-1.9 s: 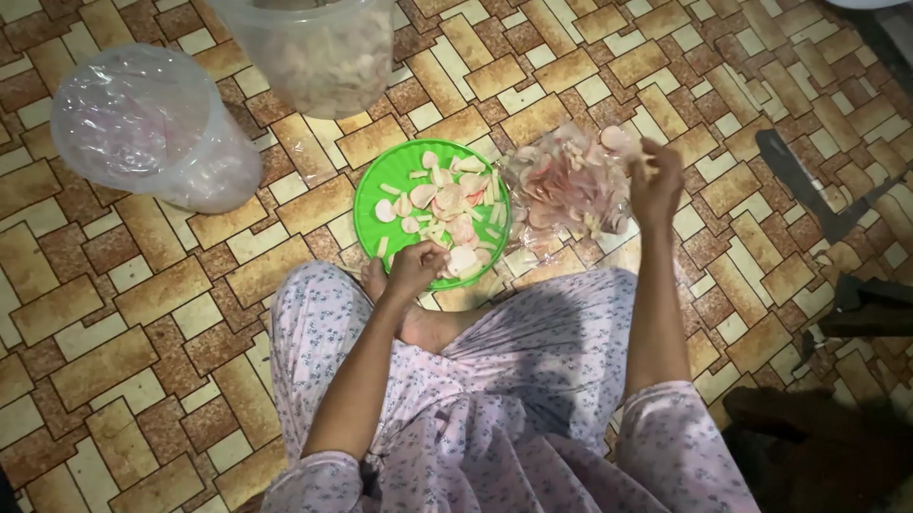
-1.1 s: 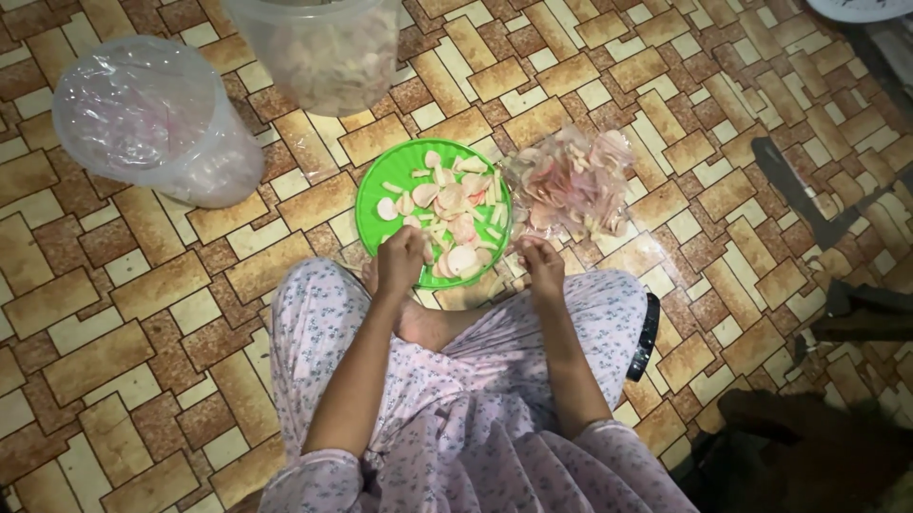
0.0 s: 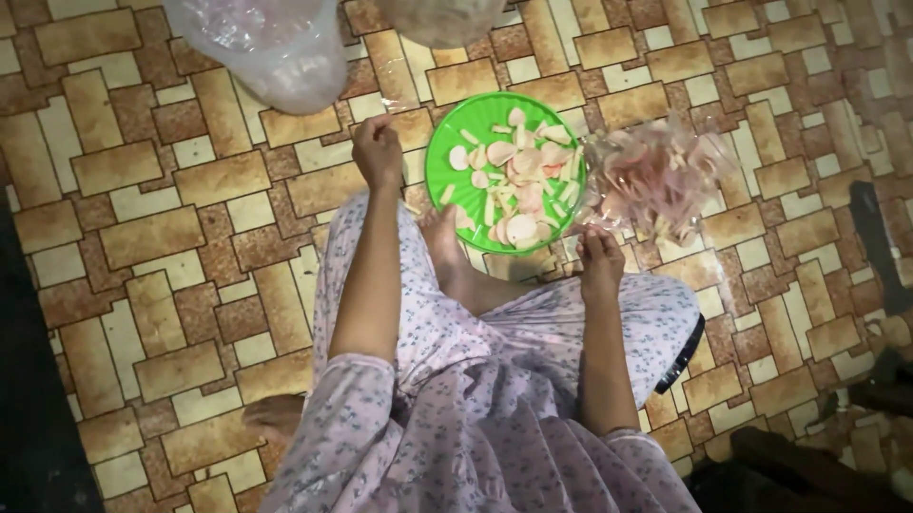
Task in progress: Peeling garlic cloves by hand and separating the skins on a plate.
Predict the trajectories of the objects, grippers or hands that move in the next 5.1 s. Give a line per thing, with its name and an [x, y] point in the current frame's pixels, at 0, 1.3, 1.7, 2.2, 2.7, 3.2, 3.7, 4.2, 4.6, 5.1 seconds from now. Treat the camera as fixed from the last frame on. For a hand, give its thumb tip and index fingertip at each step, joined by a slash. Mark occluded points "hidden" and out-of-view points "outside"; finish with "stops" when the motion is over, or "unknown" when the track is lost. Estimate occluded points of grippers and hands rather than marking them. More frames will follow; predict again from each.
small clear plastic pouch: [392, 86] [396, 92] [411, 107] [529, 213] [545, 248] [546, 247] [538, 250] [544, 246] [541, 249] [533, 238]
left hand: [385, 130]/[387, 117] [406, 118]/[405, 117] [412, 119]/[403, 99] [523, 205]/[527, 201] [550, 246]/[553, 236] [548, 245]/[551, 234] [540, 243]/[535, 241] [540, 238]/[532, 239] [543, 246]/[535, 243] [527, 231]/[537, 218]
right hand: [590, 230]/[591, 225] [583, 229]/[585, 224] [583, 229]/[584, 223] [543, 241]/[540, 231] [547, 239]/[547, 232] [548, 237]/[547, 233] [530, 245]/[534, 241] [546, 242]/[555, 239] [542, 246]/[536, 241] [540, 241]/[541, 231]

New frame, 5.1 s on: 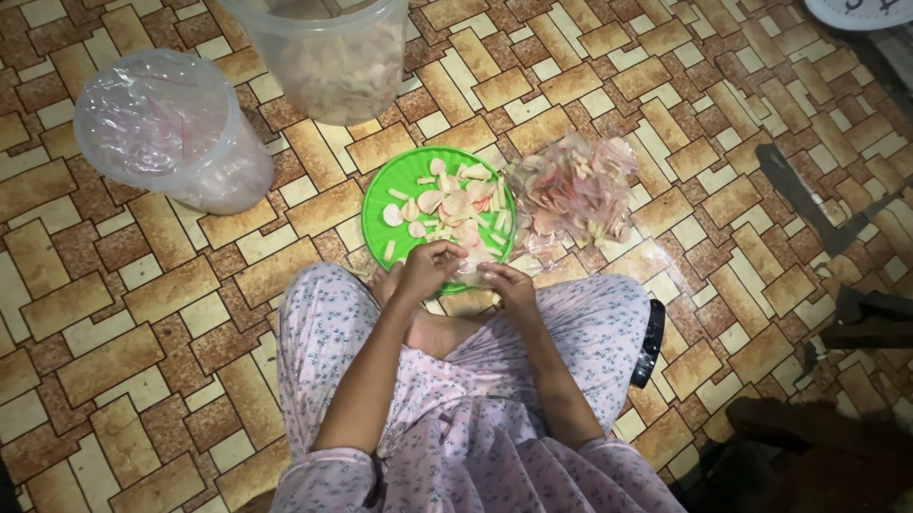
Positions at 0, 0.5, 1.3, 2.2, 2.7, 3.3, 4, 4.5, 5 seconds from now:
small clear plastic pouch: [471, 271] [470, 273] [474, 277] [442, 236] [444, 236] [456, 242] [478, 267] [475, 270] [463, 258]
left hand: [462, 266]/[469, 252] [471, 270]/[471, 254] [475, 284]/[476, 268] [436, 233]/[433, 224] [436, 233]/[433, 223] [450, 243]/[450, 235] [470, 269]/[474, 255] [472, 275]/[477, 260] [459, 258]/[462, 239]
right hand: [481, 272]/[481, 262] [478, 278]/[477, 263] [477, 284]/[472, 272] [480, 264]/[489, 246] [476, 252]/[485, 237] [498, 247]/[505, 243] [490, 266]/[492, 261] [480, 269]/[486, 262] [476, 255]/[484, 246]

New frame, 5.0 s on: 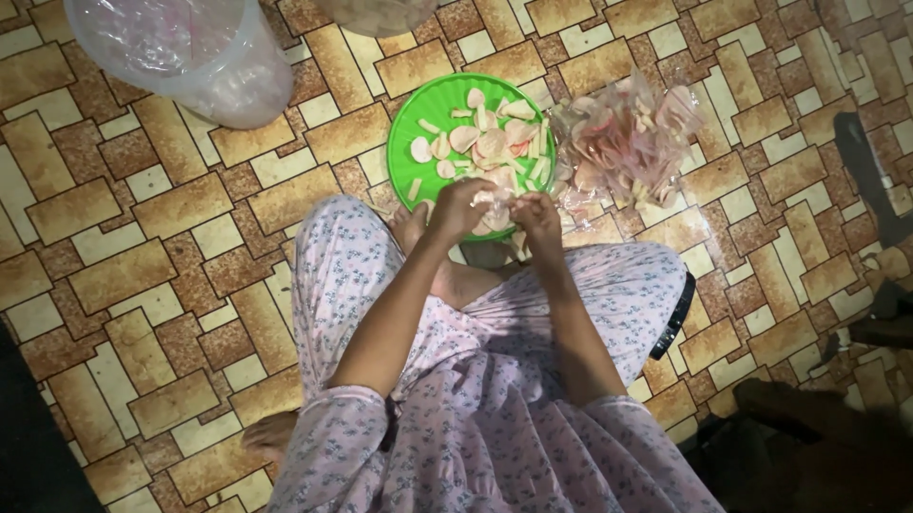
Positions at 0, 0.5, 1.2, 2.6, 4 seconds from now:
small clear plastic pouch: [495, 207] [469, 175] [489, 191] [494, 212] [479, 185]
left hand: [490, 206]/[496, 185] [464, 179]/[461, 158] [484, 197]/[484, 174] [497, 220]/[504, 197] [480, 192]/[482, 170]
right hand: [511, 205]/[520, 196] [498, 176]/[505, 168] [524, 207]/[531, 199] [517, 214]/[526, 204] [515, 180]/[507, 163]

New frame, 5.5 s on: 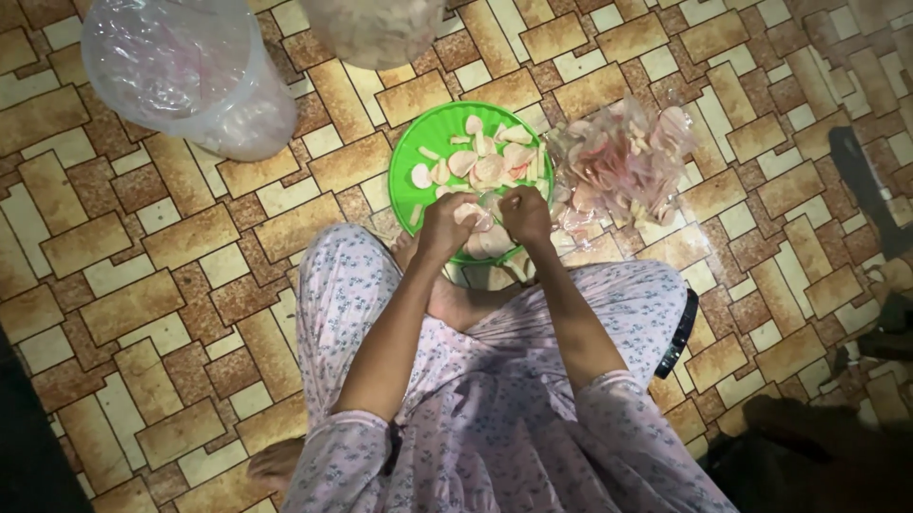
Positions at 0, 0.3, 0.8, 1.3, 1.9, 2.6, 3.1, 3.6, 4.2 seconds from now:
small clear plastic pouch: [475, 215] [474, 217] [490, 235] [487, 231] [490, 231] [497, 234] [499, 233] [486, 250] [485, 253]
left hand: [476, 217]/[478, 197] [475, 217]/[478, 198] [490, 236]/[495, 214] [492, 233]/[494, 210] [497, 236]/[502, 214] [500, 243]/[508, 210] [503, 242]/[504, 206] [494, 235]/[496, 231] [491, 234]/[494, 232]
right hand: [506, 197]/[505, 197] [522, 212]/[528, 211] [524, 232]/[529, 227] [530, 230]/[537, 225] [524, 232]/[531, 227] [517, 232]/[522, 226] [513, 237]/[525, 223] [499, 246]/[506, 228] [498, 246]/[505, 227]

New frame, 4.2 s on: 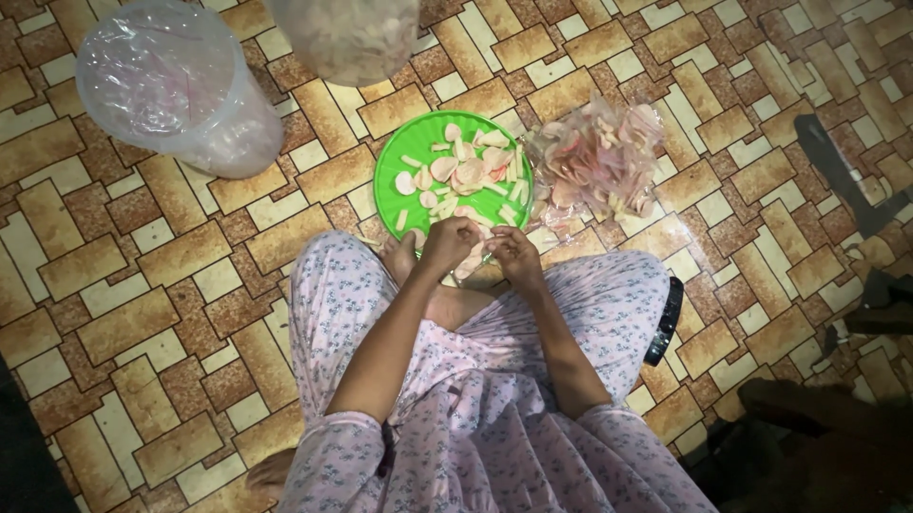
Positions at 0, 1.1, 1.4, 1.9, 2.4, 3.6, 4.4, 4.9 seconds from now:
small clear plastic pouch: [474, 254] [476, 247] [476, 247] [479, 249] [480, 248] [475, 247] [549, 242] [738, 169]
right hand: [486, 246]/[492, 227] [484, 245]/[494, 226] [485, 241]/[488, 234] [484, 243]/[487, 239] [488, 246]/[490, 244] [489, 245]/[492, 245] [575, 247]/[580, 248] [741, 179]/[741, 175]

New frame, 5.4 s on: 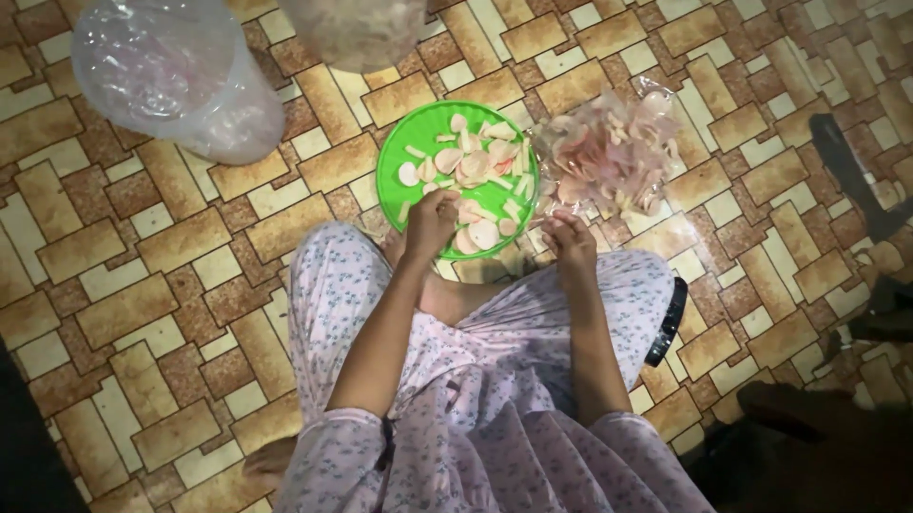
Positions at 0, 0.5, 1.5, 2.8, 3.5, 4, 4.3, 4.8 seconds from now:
bundle of empty clear plastic bags: [151, 60] [151, 60] [151, 60] [159, 50] [323, 150] [340, 176] [354, 171] [354, 171]
left hand: [452, 204]/[457, 193] [433, 197]/[443, 187] [148, 66]/outside [112, 56]/[126, 45] [300, 167]/[285, 161] [297, 183]/[286, 171] [324, 146]/[320, 137] [354, 129]/[335, 118]

